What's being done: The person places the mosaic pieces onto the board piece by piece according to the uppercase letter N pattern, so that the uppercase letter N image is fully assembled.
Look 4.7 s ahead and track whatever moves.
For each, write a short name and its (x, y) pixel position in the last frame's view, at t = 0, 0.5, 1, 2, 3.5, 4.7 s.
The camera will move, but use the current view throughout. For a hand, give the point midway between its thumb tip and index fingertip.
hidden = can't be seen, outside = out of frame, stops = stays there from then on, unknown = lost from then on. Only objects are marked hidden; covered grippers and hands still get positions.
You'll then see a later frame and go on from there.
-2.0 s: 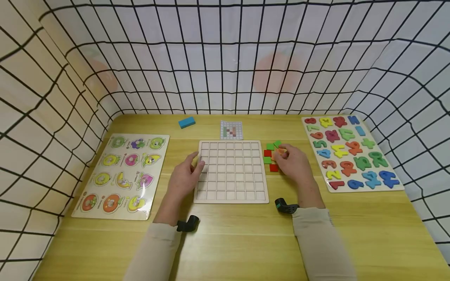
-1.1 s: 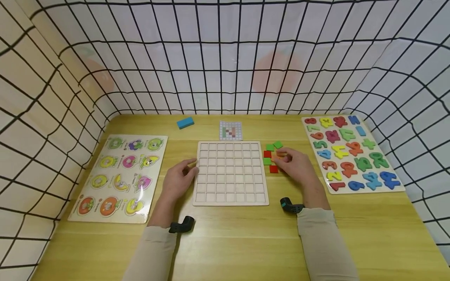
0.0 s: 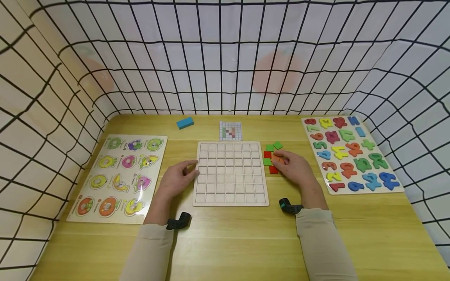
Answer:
orange square mosaic tile: (276, 158) (276, 159) (276, 159) (276, 157) (238, 160) (238, 162)
right hand: (276, 157) (278, 158) (278, 159) (278, 157) (242, 160) (253, 153)

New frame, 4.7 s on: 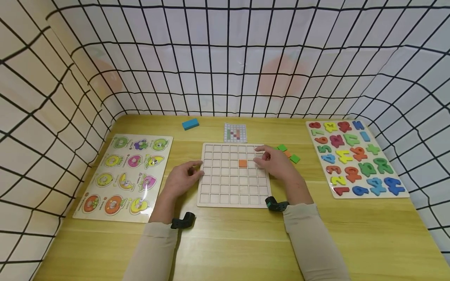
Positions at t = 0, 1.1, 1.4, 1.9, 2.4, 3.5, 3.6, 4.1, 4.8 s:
orange square mosaic tile: (286, 155) (286, 155) (286, 154) (286, 154) (286, 154) (286, 154) (286, 154) (277, 156) (258, 164)
right hand: (257, 155) (288, 153) (288, 154) (288, 154) (288, 155) (288, 155) (288, 154) (278, 156) (259, 165)

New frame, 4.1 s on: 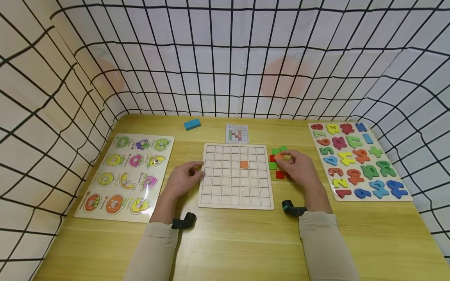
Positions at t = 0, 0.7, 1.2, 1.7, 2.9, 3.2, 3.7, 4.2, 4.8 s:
orange square mosaic tile: (279, 158) (260, 165) (246, 172) stops
right hand: (280, 157) (261, 166) (248, 173) (246, 172) (283, 162) (294, 160) (298, 165) (295, 167) (292, 167)

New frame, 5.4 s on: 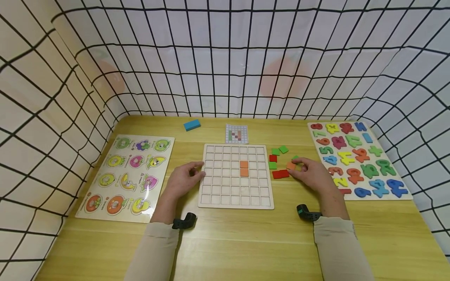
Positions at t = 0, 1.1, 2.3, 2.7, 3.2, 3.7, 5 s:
orange square mosaic tile: (291, 165) (291, 165) (269, 166) (258, 170) (248, 177) (245, 180) (245, 181)
right hand: (293, 166) (293, 166) (272, 167) (260, 172) (250, 178) (246, 181) (252, 178)

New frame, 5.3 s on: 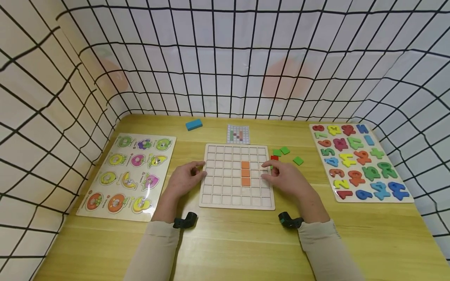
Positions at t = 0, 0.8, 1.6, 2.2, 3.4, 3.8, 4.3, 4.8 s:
red square mosaic tile: (286, 174) (286, 174) (286, 174) (286, 174) (286, 174) (281, 173) (262, 182) (249, 189)
right hand: (264, 172) (287, 172) (288, 175) (288, 174) (289, 176) (284, 175) (266, 185) (253, 193)

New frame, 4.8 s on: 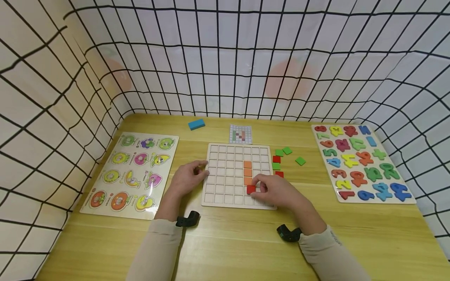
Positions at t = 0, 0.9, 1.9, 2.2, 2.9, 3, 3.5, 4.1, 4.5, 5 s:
right hand: (255, 192) (251, 192) (262, 182) (275, 174) (283, 173) stops

